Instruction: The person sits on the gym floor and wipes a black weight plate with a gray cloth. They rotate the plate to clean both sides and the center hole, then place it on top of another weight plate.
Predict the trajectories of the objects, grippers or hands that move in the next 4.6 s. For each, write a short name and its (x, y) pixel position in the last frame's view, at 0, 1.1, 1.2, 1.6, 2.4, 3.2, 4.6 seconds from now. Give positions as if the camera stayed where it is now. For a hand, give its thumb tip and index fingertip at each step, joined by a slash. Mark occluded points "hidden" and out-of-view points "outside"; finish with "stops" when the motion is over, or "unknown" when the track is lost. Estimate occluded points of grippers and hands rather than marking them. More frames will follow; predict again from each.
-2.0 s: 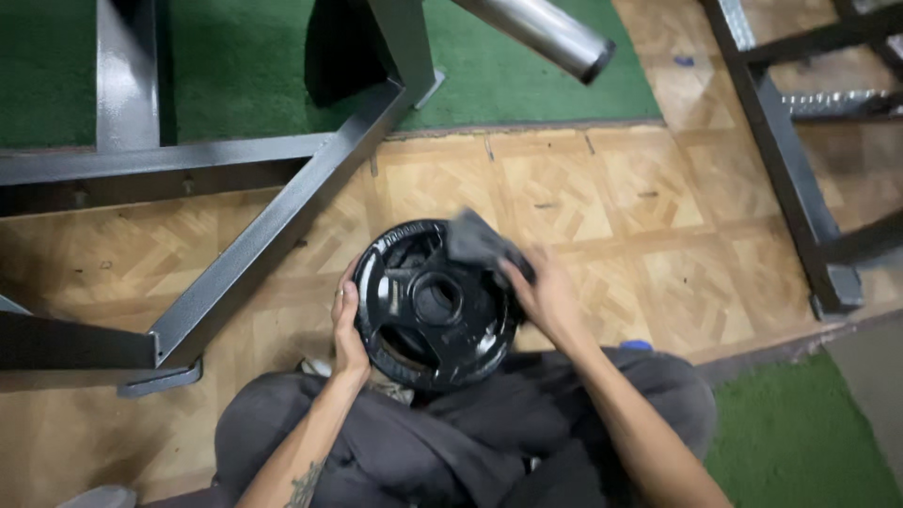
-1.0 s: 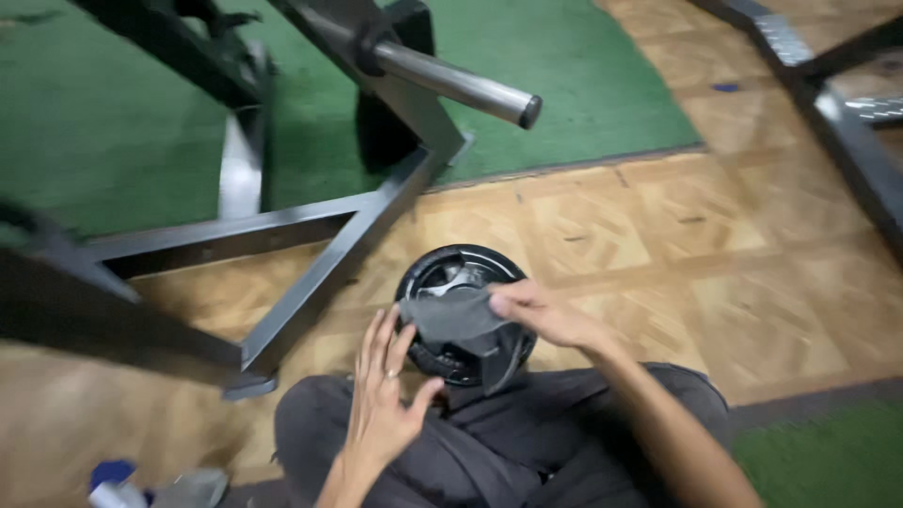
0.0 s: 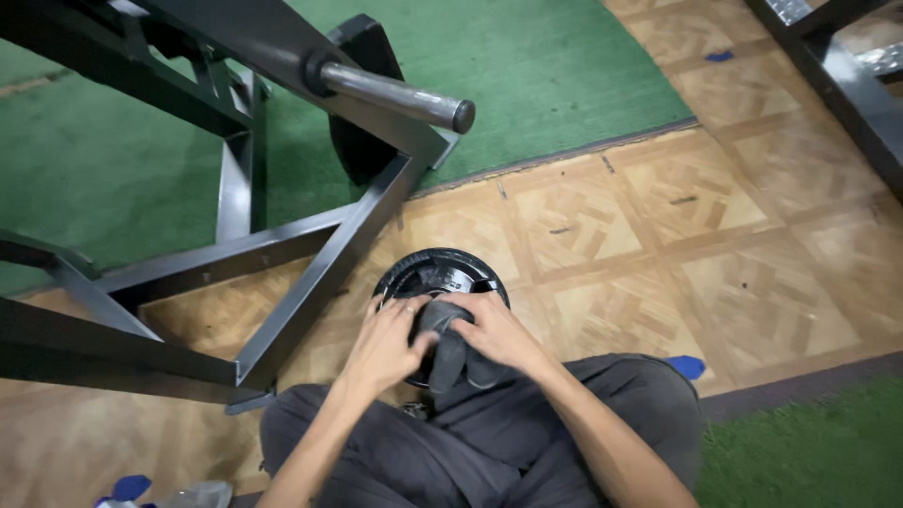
gray cloth: (449, 343) (444, 330) (442, 336) (439, 340) (446, 285) (434, 293) (429, 340)
left hand: (434, 344)/(434, 307) (389, 346)/(397, 320) (395, 343)/(402, 319) (424, 332)/(429, 312) (394, 268)/(408, 268) (388, 278)/(405, 272) (371, 330)/(366, 320)
right hand: (451, 329)/(431, 306) (479, 312)/(467, 302) (465, 316)/(456, 301) (443, 343)/(440, 315) (515, 284)/(509, 275) (500, 297)/(515, 290) (477, 303)/(486, 276)

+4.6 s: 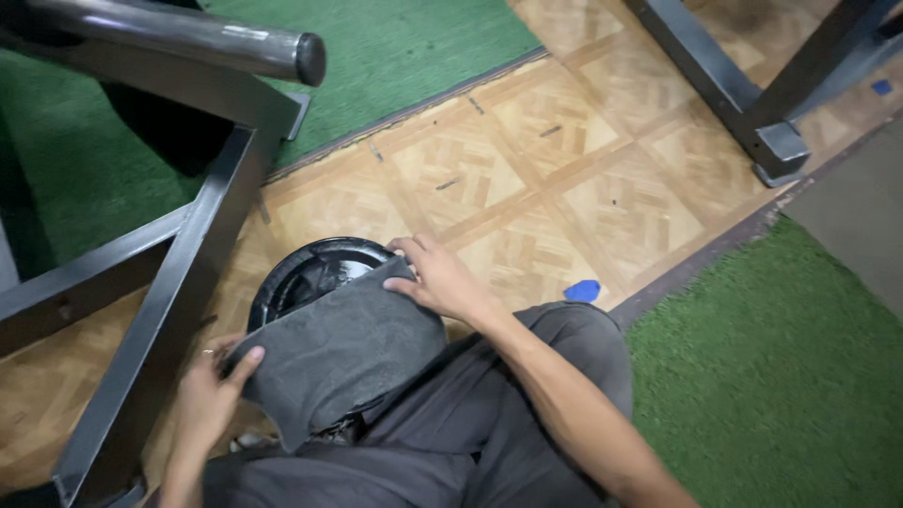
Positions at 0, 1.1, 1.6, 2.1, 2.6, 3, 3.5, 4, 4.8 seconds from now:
gray cloth: (339, 350) (334, 320) (320, 319) (333, 309) (341, 293) (326, 309) (337, 283) (302, 317) (299, 332)
left hand: (257, 360)/(247, 349) (361, 408)/(362, 351) (401, 387)/(366, 319) (428, 374)/(427, 322) (396, 297)/(410, 227) (544, 283)/(605, 157) (359, 339)/(364, 304) (299, 318)/(274, 280) (285, 334)/(256, 285)
right hand: (387, 292)/(389, 256) (408, 329)/(450, 318) (407, 313)/(431, 311) (419, 272)/(449, 272) (422, 268)/(437, 275) (421, 280)/(416, 249) (394, 272)/(404, 269) (332, 331)/(320, 293) (323, 317)/(295, 313)

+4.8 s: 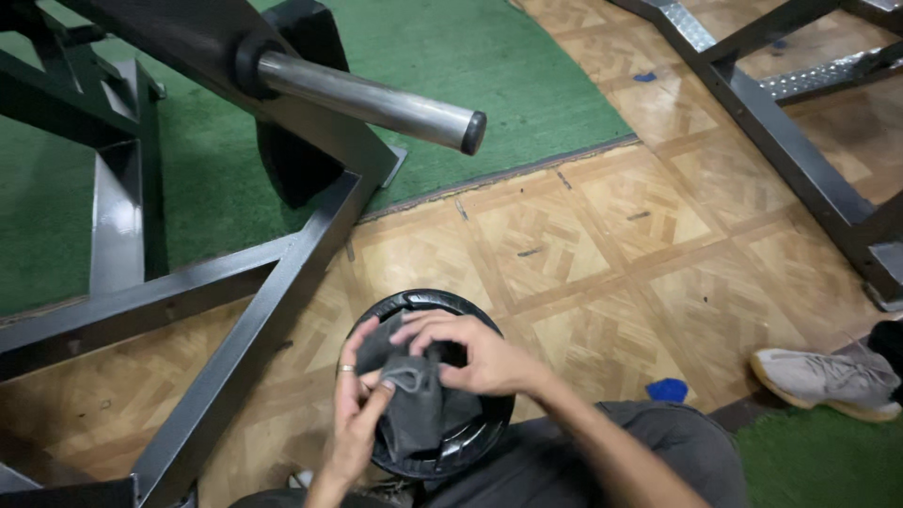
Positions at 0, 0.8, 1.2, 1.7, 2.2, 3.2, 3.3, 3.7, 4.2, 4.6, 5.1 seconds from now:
gray cloth: (409, 388) (387, 372) (440, 392) (450, 417) (437, 389) (452, 422) (461, 401) (431, 348) (422, 323) (474, 340) (398, 320)
left hand: (394, 387)/(371, 332) (382, 310)/(385, 279) (441, 480)/(475, 436) outside/(469, 476) (439, 468)/(437, 408) (378, 452)/(378, 409) (379, 445)/(375, 398) (375, 359)/(369, 330) (351, 347)/(360, 329) (348, 350)/(352, 328) (343, 348)/(357, 330)
right hand: (437, 378)/(414, 370) (397, 370)/(393, 307) (541, 466)/(497, 435) outside/(519, 502) (502, 415)/(493, 384) (443, 419)/(443, 374) (415, 447)/(427, 379) (397, 367)/(395, 317) (398, 348)/(384, 304) (469, 349)/(478, 327) (386, 319)/(385, 300)

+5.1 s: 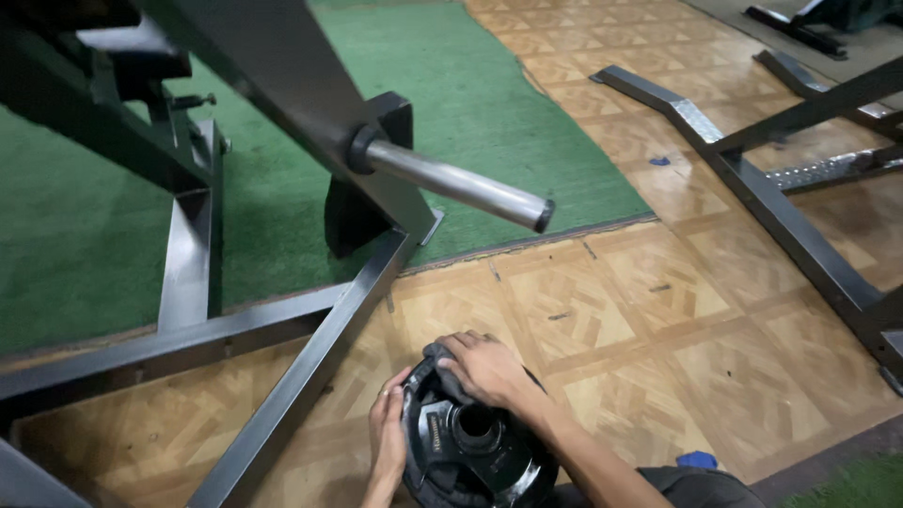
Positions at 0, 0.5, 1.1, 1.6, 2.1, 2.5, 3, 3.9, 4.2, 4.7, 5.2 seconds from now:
gray cloth: (454, 370) (520, 383) (520, 372) (431, 373) (505, 487) (488, 427) (491, 402) (492, 409) (432, 380) (534, 385) (536, 383)
left hand: (400, 393)/(411, 377) (406, 395)/(413, 377) (355, 395)/(360, 387) (346, 376)/(358, 370) (389, 389)/(401, 385) (398, 389)/(419, 379) (397, 400)/(407, 390) (406, 418)/(403, 397) (385, 418)/(399, 401) (403, 414)/(407, 401) (438, 426)/(414, 391)
right hand: (445, 368)/(442, 350) (521, 383)/(523, 374) (520, 368)/(517, 358) (415, 391)/(412, 387) (535, 473)/(530, 493) (474, 448)/(473, 394) (475, 447)/(478, 396) (503, 431)/(493, 405) (414, 396)/(415, 375) (540, 385)/(543, 384) (541, 377)/(530, 369)

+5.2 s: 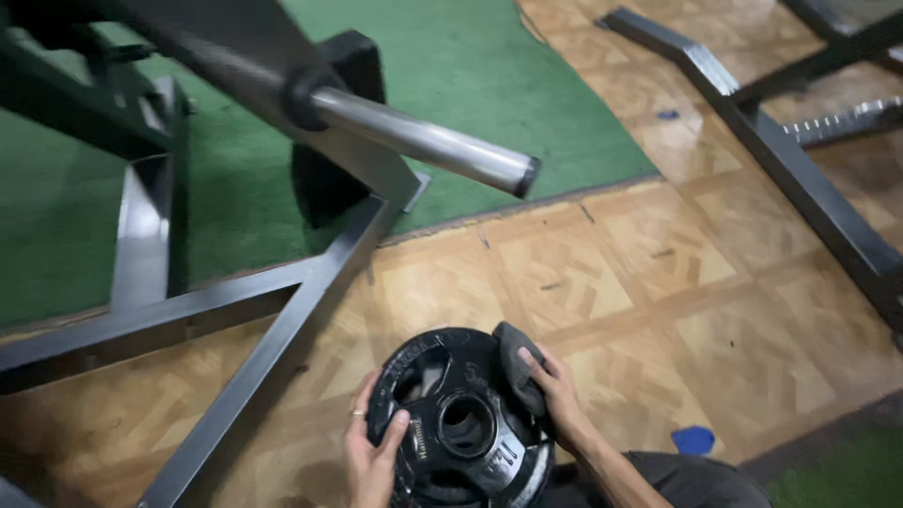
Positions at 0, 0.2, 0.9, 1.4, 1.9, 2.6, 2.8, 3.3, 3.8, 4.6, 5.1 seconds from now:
black weight plate: (463, 423) (474, 431) outside outside outside outside outside outside (544, 502) (548, 467) (613, 477)
gray cloth: (519, 367) (563, 379) (609, 466) (613, 461) (627, 474) (617, 496) outside (590, 472) (552, 443) (503, 332) (522, 320)
left hand: (405, 420)/(380, 380) (405, 441)/(379, 386) (414, 482)/(410, 432) (462, 475)/(458, 437) (492, 436)/(487, 449) (551, 399)/(548, 418) (568, 394)/(570, 417) (579, 493)/(555, 400) outside/(493, 467) (513, 499)/(495, 398) (532, 488)/(495, 397)
right hand: (524, 361)/(513, 351) (575, 374)/(558, 341) (624, 480)/(591, 439) (624, 467)/(591, 428) (634, 453)/(610, 443) (631, 477)/(588, 466) (620, 502)/(580, 479) (593, 449)/(579, 440) (587, 489)/(540, 447) (536, 326)/(506, 338) (546, 339)/(528, 331)

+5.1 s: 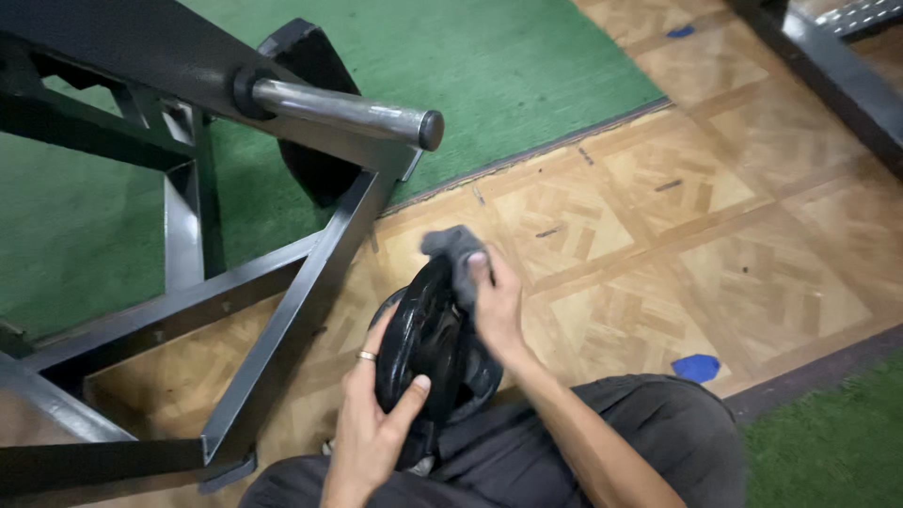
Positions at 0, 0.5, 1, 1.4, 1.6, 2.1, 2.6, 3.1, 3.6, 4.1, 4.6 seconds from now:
black weight plate: (420, 353) (434, 353) (427, 347) (446, 332) (449, 335) (443, 355) (430, 345) (435, 332) (434, 331) (419, 339) (418, 340)
gray cloth: (456, 258) (466, 267) (449, 326) (451, 349) (451, 371) (458, 274) (440, 300) (437, 375) (454, 367) (458, 378) (452, 347)
left hand: (426, 386)/(400, 318) (393, 358)/(402, 320) (399, 364)/(401, 320) (423, 325)/(425, 284) (420, 317)/(424, 283) (415, 331)/(423, 292) (374, 343)/(409, 312) (412, 336)/(405, 295) (411, 347)/(402, 308) (383, 336)/(378, 302) (391, 351)/(383, 310)
right hand: (476, 272)/(466, 268) (486, 264)/(470, 263) (462, 349)/(438, 319) (456, 372)/(476, 342) (460, 381)/(454, 353) (465, 304)/(464, 288) (439, 332)/(442, 323) (432, 388)/(450, 360) (449, 367)/(453, 349) (472, 398)/(474, 380) (452, 401)/(443, 377)

